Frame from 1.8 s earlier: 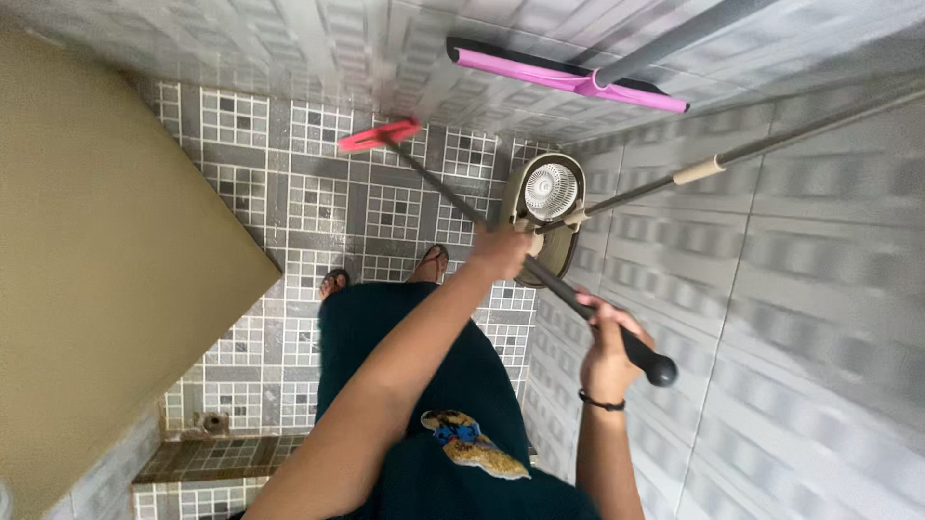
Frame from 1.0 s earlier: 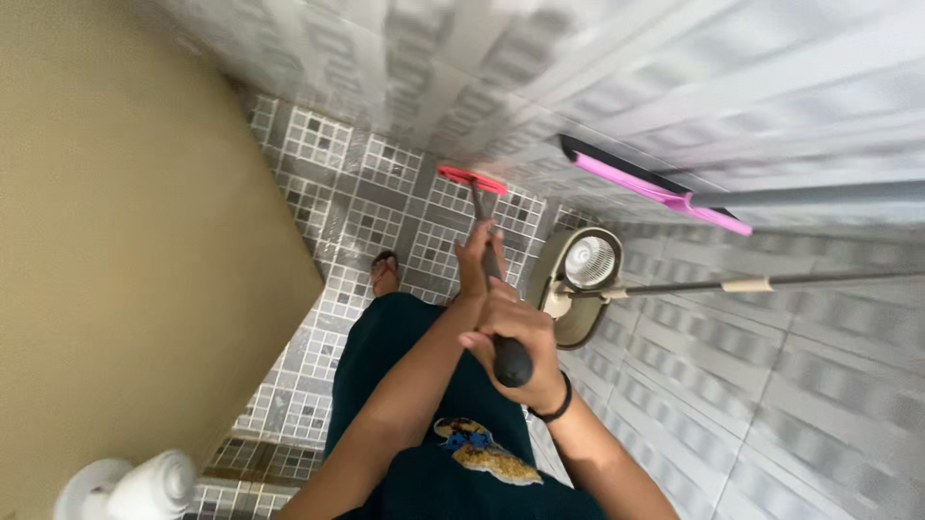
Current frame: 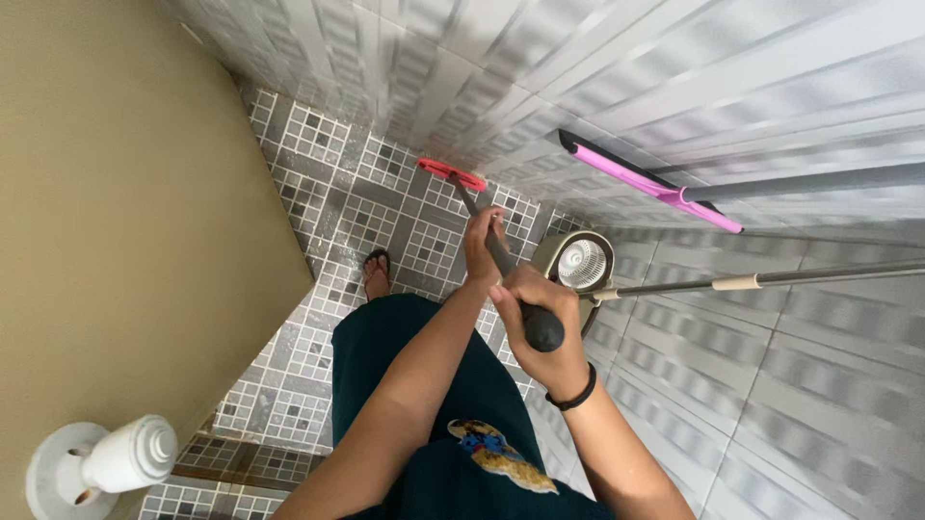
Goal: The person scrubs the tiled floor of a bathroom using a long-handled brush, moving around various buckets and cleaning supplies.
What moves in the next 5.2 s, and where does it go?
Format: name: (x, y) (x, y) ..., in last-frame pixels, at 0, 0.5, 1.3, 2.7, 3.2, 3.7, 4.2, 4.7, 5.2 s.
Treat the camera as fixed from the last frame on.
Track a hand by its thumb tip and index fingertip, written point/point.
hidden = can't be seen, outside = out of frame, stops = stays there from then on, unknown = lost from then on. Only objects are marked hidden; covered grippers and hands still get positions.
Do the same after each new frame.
long-handled red scrub brush: (477, 214) (312, 187) (559, 321) (376, 308) (443, 337) (461, 317) (385, 295) (205, 187) (204, 204)
left hand: (497, 219)/(500, 210) (325, 195)/(327, 192) (544, 310)/(548, 296) (411, 351)/(418, 342) (473, 373)/(491, 360) (493, 351)/(494, 338) (427, 322)/(421, 295) (249, 170)/(256, 182) (235, 194)/(256, 205)
right hand: (489, 291)/(498, 306) (301, 325)/(328, 333) (562, 453)/(578, 452) (463, 469)/(458, 468) (567, 509)/(548, 510) (588, 473)/(580, 466) (496, 424)/(485, 424) (141, 345)/(153, 333) (127, 373)/(129, 362)

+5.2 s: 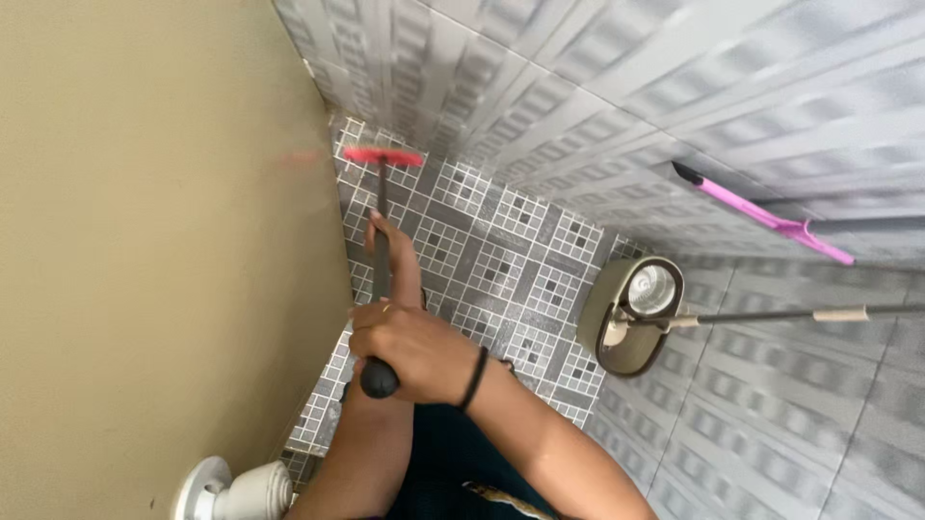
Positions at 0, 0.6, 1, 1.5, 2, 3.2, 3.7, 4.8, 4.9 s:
long-handled red scrub brush: (382, 224) (450, 280) (581, 363) (645, 443) (524, 389) (612, 456) (629, 389) (522, 408) (482, 377)
left hand: (377, 213)/(390, 223) (429, 247)/(438, 250) (548, 319)/(551, 318) (609, 410)/(608, 402) (353, 377)/(299, 393) (581, 479)/(569, 471) (568, 417)/(586, 411) (512, 429)/(516, 421) (471, 407)/(477, 382)
right hand: (372, 376)/(374, 367) (476, 421)/(475, 410) outside/(640, 514) outside (588, 450)/(578, 449) outside outside outside outside

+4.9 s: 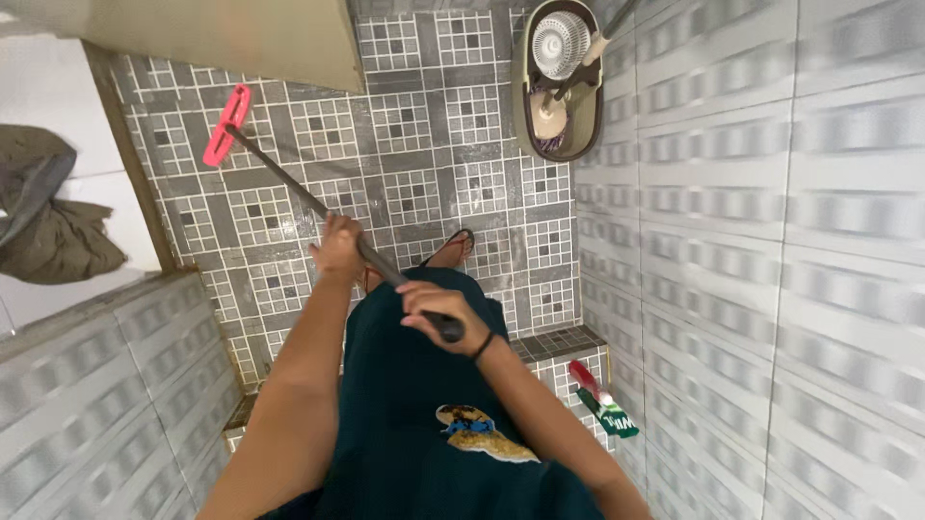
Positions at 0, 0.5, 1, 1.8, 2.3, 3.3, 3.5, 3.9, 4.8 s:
long-handled red scrub brush: (318, 208) (385, 224) (273, 215) (175, 226) (144, 279) (287, 299) (324, 245) (196, 265) (108, 116)
left hand: (370, 258)/(364, 232) (449, 260)/(460, 249) (341, 249)/(335, 232) (258, 248)/(248, 226) (246, 278)/(246, 282) (378, 286)/(389, 266) (412, 260)/(412, 228) (278, 281)/(276, 262) (228, 155)/(209, 125)
right hand: (403, 327)/(413, 327) (488, 348)/(491, 352) (347, 342)/(353, 346) (234, 324)/(249, 329) (197, 411)/(227, 394) (398, 375)/(387, 379) (437, 329)/(443, 342) (303, 339)/(305, 337) (206, 159)/(211, 152)

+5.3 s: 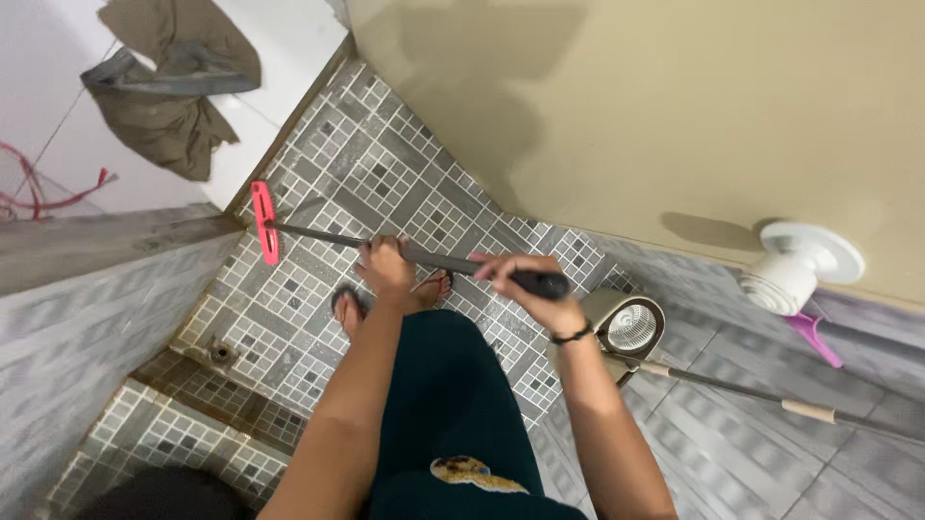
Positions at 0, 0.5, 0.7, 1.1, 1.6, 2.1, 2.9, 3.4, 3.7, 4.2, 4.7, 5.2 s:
long-handled red scrub brush: (361, 244) (230, 231) (177, 225) (224, 128) (216, 202) (215, 213) (224, 223) (342, 132) (321, 252) (326, 277) (301, 277) (317, 127)
left hand: (405, 238)/(398, 239) (294, 224)/(293, 245) (231, 214)/(249, 234) (303, 117)/(300, 136) (272, 175)/(279, 185) (273, 191)/(274, 210) (276, 215)/(278, 236) (367, 120)/(366, 133) (334, 231)/(332, 243) (317, 223)/(313, 238) (300, 228)/(304, 249) (351, 107)/(341, 114)
right hand: (494, 278)/(500, 280) (195, 460)/(239, 417) (88, 453)/(126, 421) (143, 247)/(198, 259) (163, 304)/(190, 304) (179, 340)/(234, 334) (196, 370)/(244, 370) (323, 254)/(360, 276) (327, 419)/(367, 427) (305, 470)/(326, 461) (287, 442)/(319, 439) (282, 235)/(322, 234)

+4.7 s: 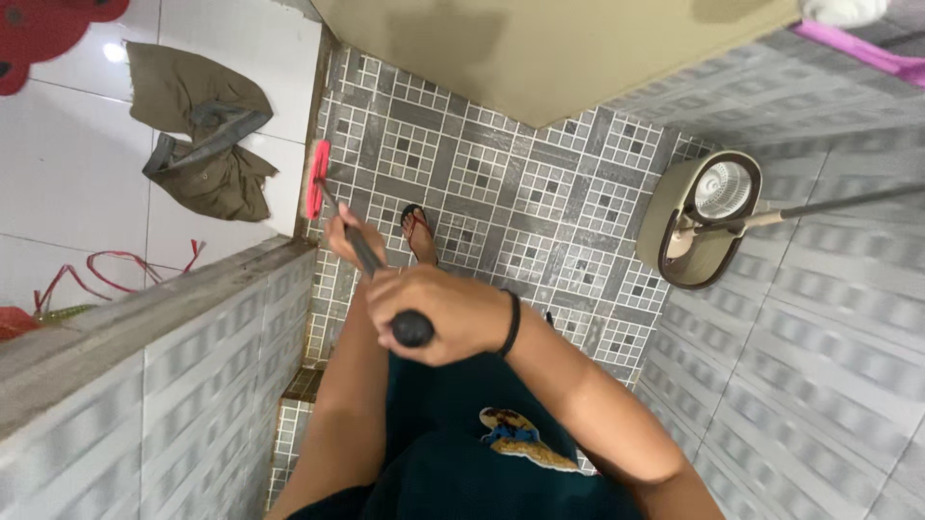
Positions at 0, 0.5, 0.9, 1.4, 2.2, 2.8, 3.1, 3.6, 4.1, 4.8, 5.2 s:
long-handled red scrub brush: (351, 233) (301, 82) (283, 186) (292, 75) (506, 202) (575, 214) (522, 185) (575, 236) (499, 249) (535, 317) (496, 311)
left hand: (342, 205)/(354, 225) (334, 72)/(330, 84) (316, 178)/(327, 197) (322, 69)/(333, 91) (502, 226)/(503, 219) (597, 260)/(604, 254) (538, 230)/(543, 220) (587, 273)/(589, 263) (510, 281)/(507, 260) (554, 347)/(555, 345) (516, 331)/(506, 332)
right hand: (380, 347)/(406, 337) (283, 143)/(314, 125) (281, 237)/(311, 224) (278, 149)/(294, 134) (698, 242)/(677, 271) (825, 355)/(800, 368) (700, 287)/(676, 303) (759, 390)/(750, 394) (612, 375)/(606, 378) (689, 491)/(671, 489) (598, 486)/(576, 474)

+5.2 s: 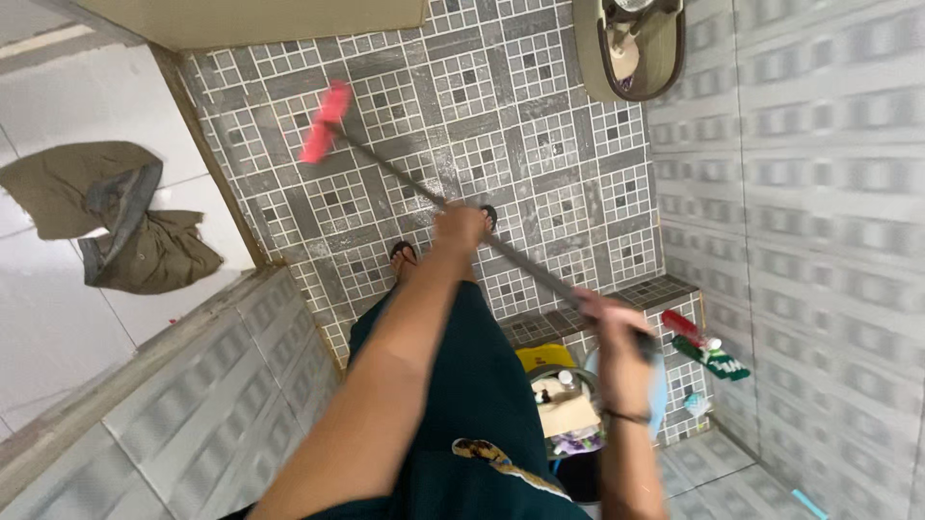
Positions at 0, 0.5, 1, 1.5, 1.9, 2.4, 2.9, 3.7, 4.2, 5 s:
long-handled red scrub brush: (437, 201) (450, 231) (580, 246) (538, 213) (504, 261) (469, 269) (550, 239) (390, 298) (398, 274) (372, 156)
left hand: (483, 219)/(476, 226) (486, 260)/(491, 240) (619, 264)/(618, 260) (549, 228)/(554, 212) (526, 272)/(516, 259) (497, 270)/(490, 267) (593, 238)/(600, 228) (447, 275)/(441, 256) (433, 243)/(431, 234) (426, 171)/(414, 152)
right hand: (614, 307)/(587, 308) (631, 325)/(609, 338) (847, 357)/(831, 362) (746, 269)/(727, 278) (691, 283)/(682, 289) (649, 287)/(637, 299) (842, 267)/(818, 295) (548, 339)/(556, 359) (524, 261)/(530, 280) (514, 30)/(518, 49)

